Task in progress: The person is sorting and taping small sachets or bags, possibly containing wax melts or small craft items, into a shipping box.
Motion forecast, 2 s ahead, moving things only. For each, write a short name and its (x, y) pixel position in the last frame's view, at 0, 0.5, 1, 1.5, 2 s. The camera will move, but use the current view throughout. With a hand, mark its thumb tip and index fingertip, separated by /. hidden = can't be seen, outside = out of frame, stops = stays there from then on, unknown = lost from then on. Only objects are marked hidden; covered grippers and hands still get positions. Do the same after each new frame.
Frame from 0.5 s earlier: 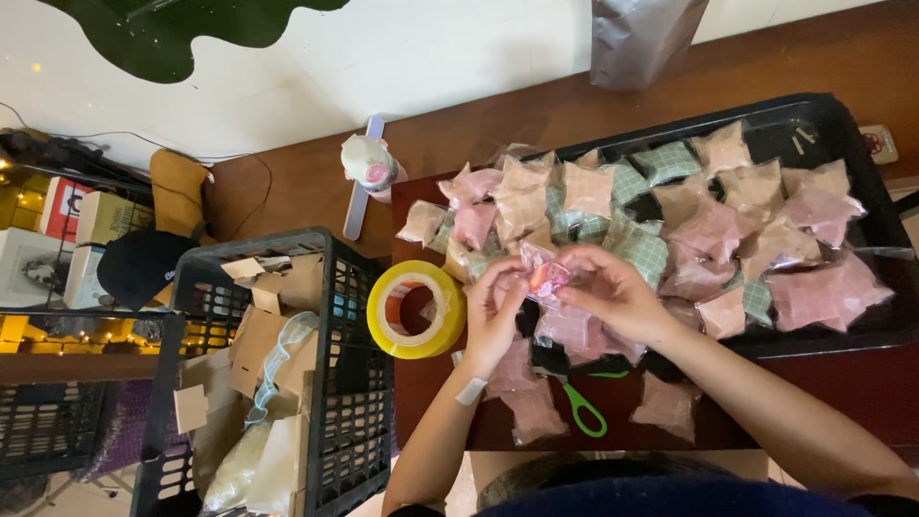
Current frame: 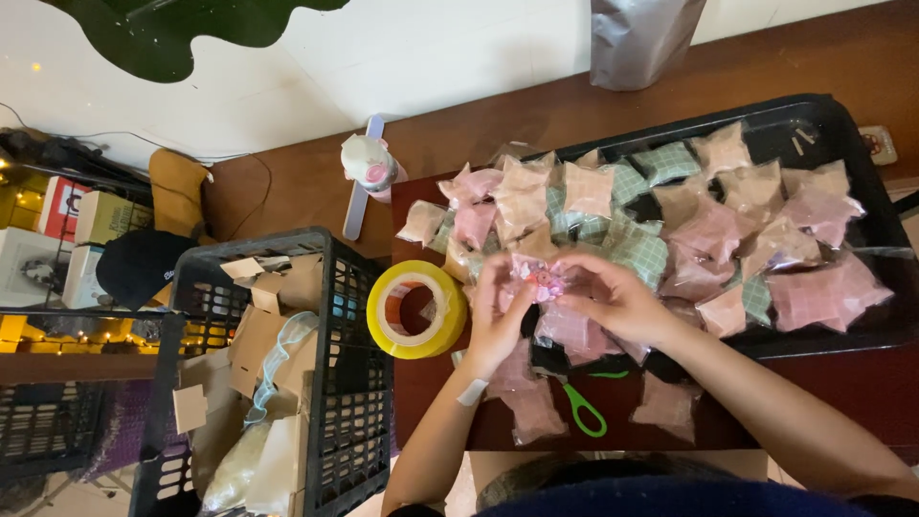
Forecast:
left hand: (536, 285)/(527, 257) (526, 280)/(523, 279) (524, 279)/(522, 272) (520, 271)/(522, 258) (517, 274)/(522, 270)
right hand: (561, 307)/(548, 268) (571, 279)/(559, 261) (559, 300)/(570, 251) (564, 293)/(563, 254) (565, 283)/(559, 264)

